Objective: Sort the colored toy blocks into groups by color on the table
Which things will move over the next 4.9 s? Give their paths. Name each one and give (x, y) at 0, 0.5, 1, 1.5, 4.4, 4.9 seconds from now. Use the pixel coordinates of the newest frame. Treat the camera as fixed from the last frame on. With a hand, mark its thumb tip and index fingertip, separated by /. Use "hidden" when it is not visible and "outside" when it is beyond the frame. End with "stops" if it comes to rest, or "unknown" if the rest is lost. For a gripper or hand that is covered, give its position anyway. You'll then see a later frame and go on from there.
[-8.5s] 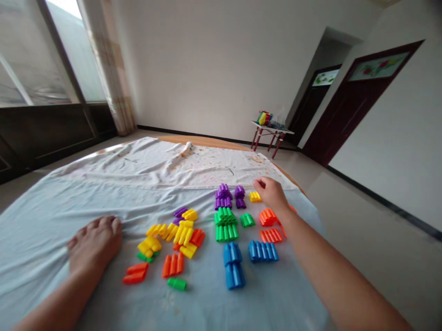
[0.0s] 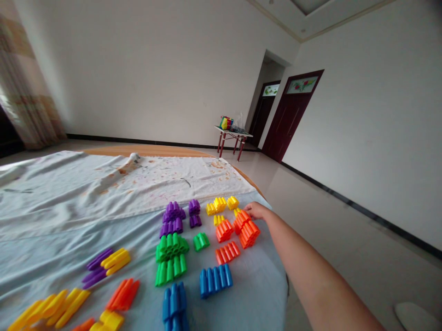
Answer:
orange three-tube block: outside outside outside outside (226, 251) (224, 255)
right hand: (243, 217)/(243, 218) (251, 195)/(247, 198) (171, 257)/(166, 252) outside (230, 258)/(221, 248) (233, 254)/(222, 251)

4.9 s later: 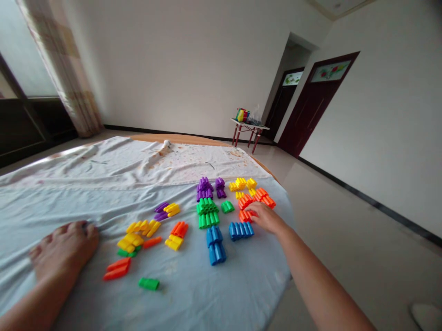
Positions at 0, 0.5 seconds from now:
right hand: (253, 216)/(244, 213) (169, 249)/(160, 246)

